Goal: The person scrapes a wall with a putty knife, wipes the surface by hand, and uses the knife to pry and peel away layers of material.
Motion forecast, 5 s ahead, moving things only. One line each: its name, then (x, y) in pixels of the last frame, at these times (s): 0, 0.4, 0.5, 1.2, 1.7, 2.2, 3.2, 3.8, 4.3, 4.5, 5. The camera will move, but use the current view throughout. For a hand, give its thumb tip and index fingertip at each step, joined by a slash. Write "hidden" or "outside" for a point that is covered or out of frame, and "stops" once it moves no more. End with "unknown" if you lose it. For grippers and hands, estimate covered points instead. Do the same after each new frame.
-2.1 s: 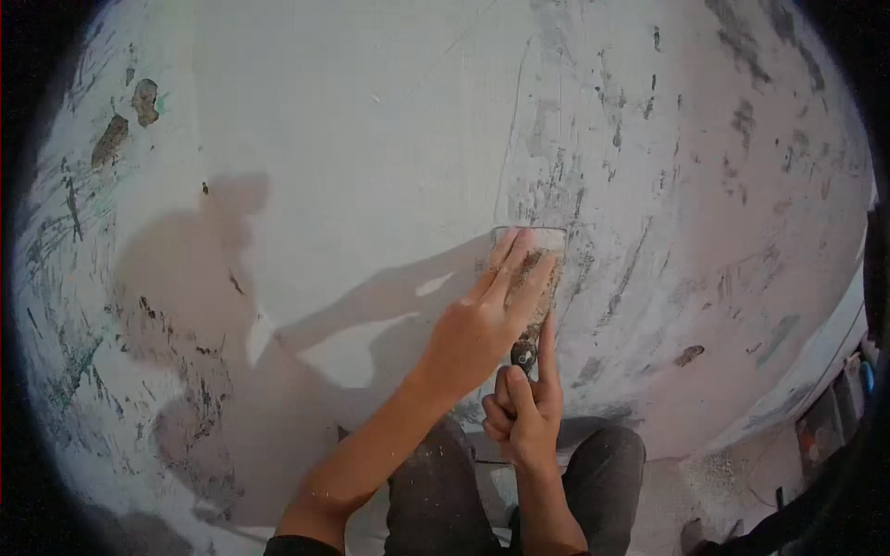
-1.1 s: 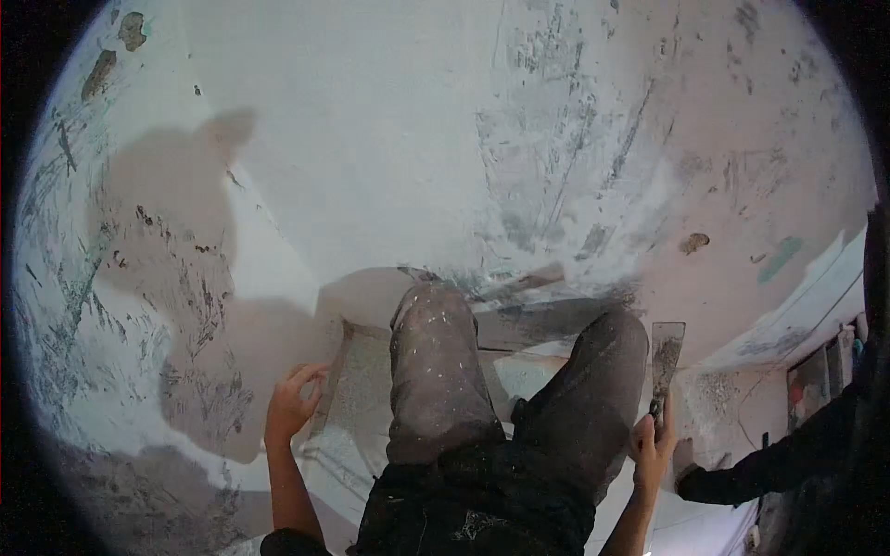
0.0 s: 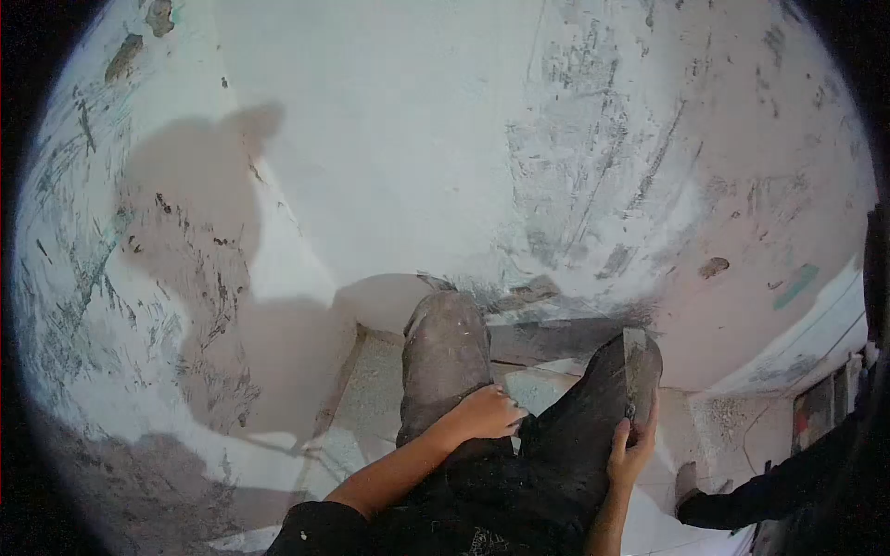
metal putty knife with black handle: (634, 374) (630, 376) (630, 377) (630, 377) (820, 452) (517, 311) outside (583, 328) (665, 161) (679, 118) (581, 143)
left hand: (515, 426)/(519, 413) (515, 428)/(519, 414) (515, 427)/(519, 413) (514, 427)/(519, 412) (511, 427)/(516, 416) (514, 430)/(522, 419) (514, 430)/(521, 422) (528, 421)/(543, 399) (620, 212)/(626, 158) (598, 164)/(598, 113) (567, 174)/(577, 121)
right hand: (628, 419)/(656, 392) (632, 421)/(661, 393) (627, 422)/(657, 393) (625, 422)/(645, 393) (749, 438)/(774, 412) (592, 350)/(582, 284) (714, 62)/(669, 10) (654, 357)/(630, 316) (660, 248)/(681, 200) (681, 200)/(702, 158) (586, 224)/(606, 160)

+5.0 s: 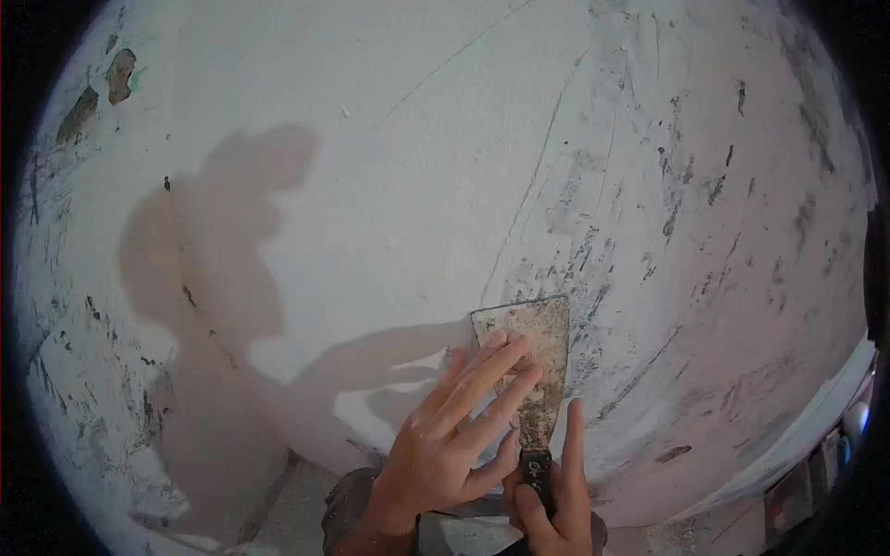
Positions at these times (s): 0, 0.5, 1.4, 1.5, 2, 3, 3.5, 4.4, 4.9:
metal putty knife with black handle: (535, 389) (541, 384) (521, 396) (519, 393) (515, 380) (514, 386) (508, 384) (523, 385) (514, 380)
left hand: (510, 430)/(534, 369) (512, 428)/(514, 346) (489, 412)/(507, 338) (489, 414)/(507, 342) (476, 408)/(500, 334) (503, 399)/(499, 334) (479, 392)/(500, 326) (482, 390)/(513, 331) (470, 391)/(506, 327)
right hand: (522, 481)/(563, 406) (530, 492)/(569, 412) (505, 476)/(535, 423) (501, 477)/(531, 421) (503, 471)/(532, 411) (496, 477)/(523, 413) (490, 471)/(528, 407) (497, 472)/(535, 408) (489, 465)/(526, 405)

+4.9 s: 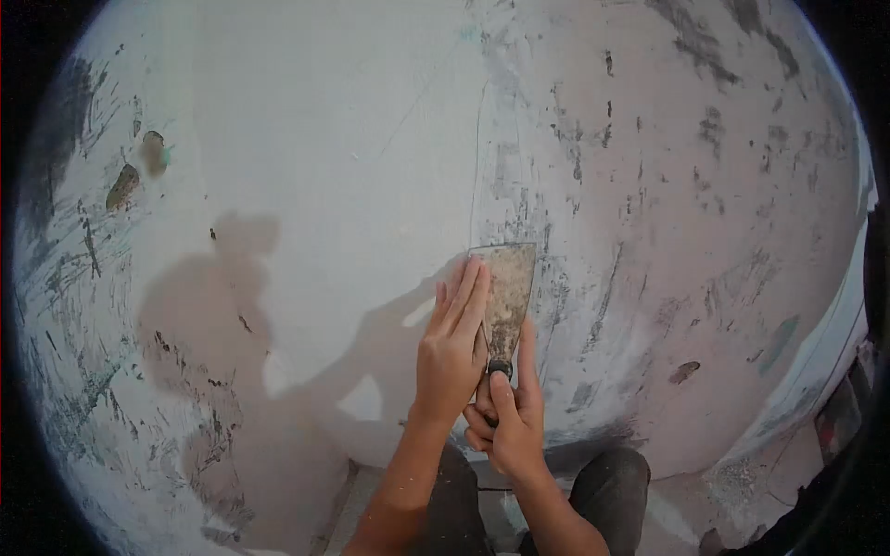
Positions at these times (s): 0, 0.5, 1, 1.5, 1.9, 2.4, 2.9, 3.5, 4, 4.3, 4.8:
metal putty knife with black handle: (503, 309) (510, 316) (515, 311) (513, 299) (506, 299) (504, 302) (510, 303) (510, 299) (524, 376) (528, 465) (538, 475)
left hand: (476, 326)/(485, 268) (477, 327)/(492, 271) (483, 319)/(493, 264) (481, 317)/(493, 260) (478, 322)/(485, 263) (473, 316)/(484, 261) (476, 313)/(490, 257) (474, 312)/(492, 254) (506, 401)/(491, 354) (505, 448)/(518, 435) (514, 448)/(526, 444)
right hand: (498, 374)/(522, 331) (506, 375)/(529, 333) (510, 371)/(531, 327) (513, 365)/(529, 321) (505, 365)/(525, 320) (498, 367)/(519, 322) (503, 363)/(527, 320) (503, 362)/(523, 321) (521, 442)/(540, 390) (541, 500)/(542, 456) (543, 500)/(538, 461)

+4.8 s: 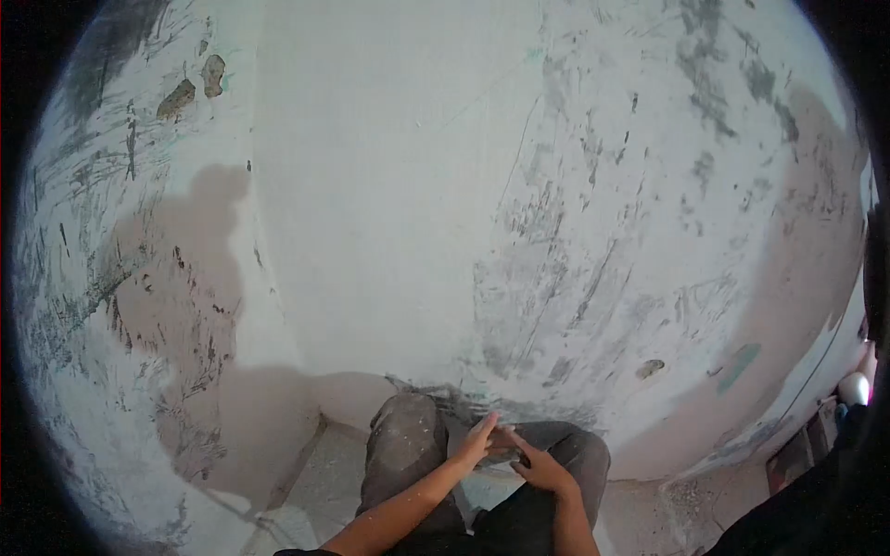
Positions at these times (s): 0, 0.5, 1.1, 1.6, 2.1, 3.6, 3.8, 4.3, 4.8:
metal putty knife with black handle: (509, 442) (508, 440) (507, 440) (504, 443) (509, 437) (525, 401) stops
left hand: (493, 411)/(500, 414) (491, 411)/(502, 415) (492, 411)/(500, 417) (489, 413)/(499, 419) (502, 415)/(509, 413) (537, 296)/(553, 246) (530, 290)/(545, 242) (528, 294)/(550, 253) (499, 300)/(518, 257)
right hand: (511, 467)/(510, 429) (510, 467)/(509, 429) (510, 468)/(509, 432) (510, 466)/(509, 433) (511, 457)/(514, 425) (535, 437)/(541, 425) stops

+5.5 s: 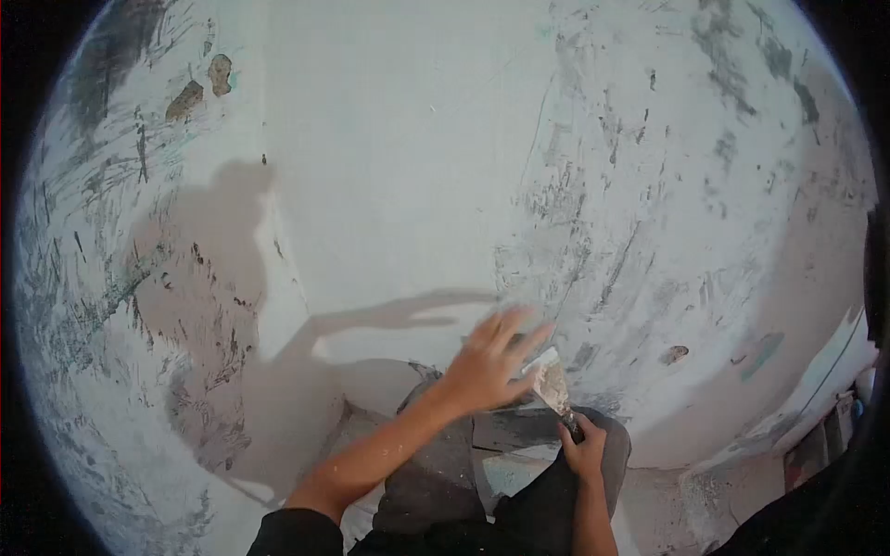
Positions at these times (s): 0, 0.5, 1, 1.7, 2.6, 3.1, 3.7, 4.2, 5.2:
metal putty knife with black handle: (556, 392) (470, 462) (444, 485) (450, 504) (452, 541) (452, 529) (555, 265) (553, 245) (553, 238)
left hand: (531, 366)/(545, 322) (421, 458)/(426, 433) (390, 490)/(409, 417) (419, 524)/(446, 460) outside/(454, 502) (423, 546)/(461, 486) (525, 289)/(547, 228) (538, 261)/(579, 227) (538, 249)/(575, 219)
right hand: (560, 427)/(566, 418) (502, 491)/(501, 469) (470, 519)/(475, 493) (476, 540)/(478, 511) outside/(477, 538) (465, 555)/(468, 539) (540, 326)/(569, 280) (537, 299)/(562, 265) (530, 286)/(557, 256)

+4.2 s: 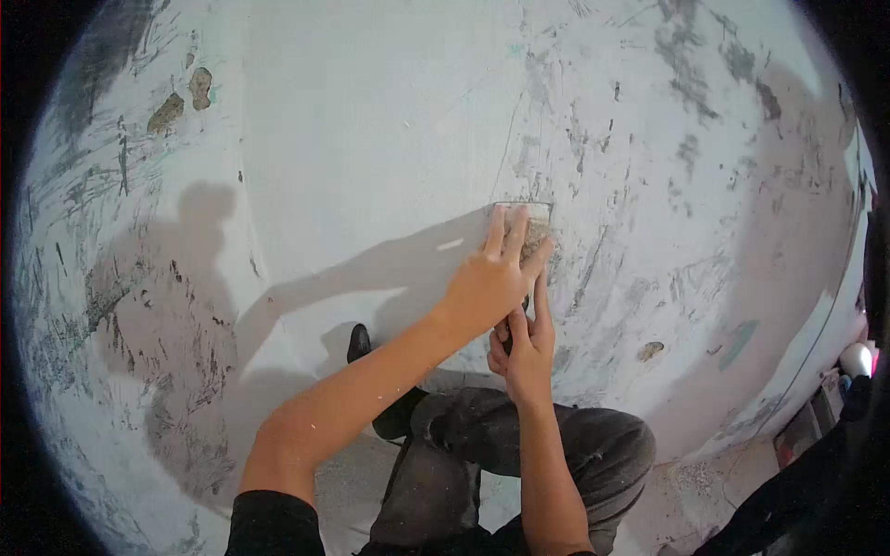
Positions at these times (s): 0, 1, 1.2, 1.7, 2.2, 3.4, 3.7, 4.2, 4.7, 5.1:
metal putty knife with black handle: (526, 252) (525, 245) (524, 246) (524, 245) (524, 242) (529, 232) (535, 221) (535, 213) (534, 206) (537, 200)
left hand: (512, 268)/(550, 233) (512, 257)/(546, 226) (511, 263)/(547, 231) (509, 261)/(544, 231) (509, 252)/(549, 219) (514, 241)/(552, 210) (517, 236)/(554, 205) (512, 231)/(555, 195) (517, 219)/(558, 188) (513, 212)/(561, 180)
right hand: (514, 303)/(535, 271) (506, 291)/(530, 263) (506, 298)/(529, 269) (505, 296)/(531, 268) (504, 288)/(527, 260) (511, 276)/(533, 246) (514, 271)/(538, 244) (515, 262)/(540, 234) (514, 253)/(540, 223) (518, 245)/(545, 213)

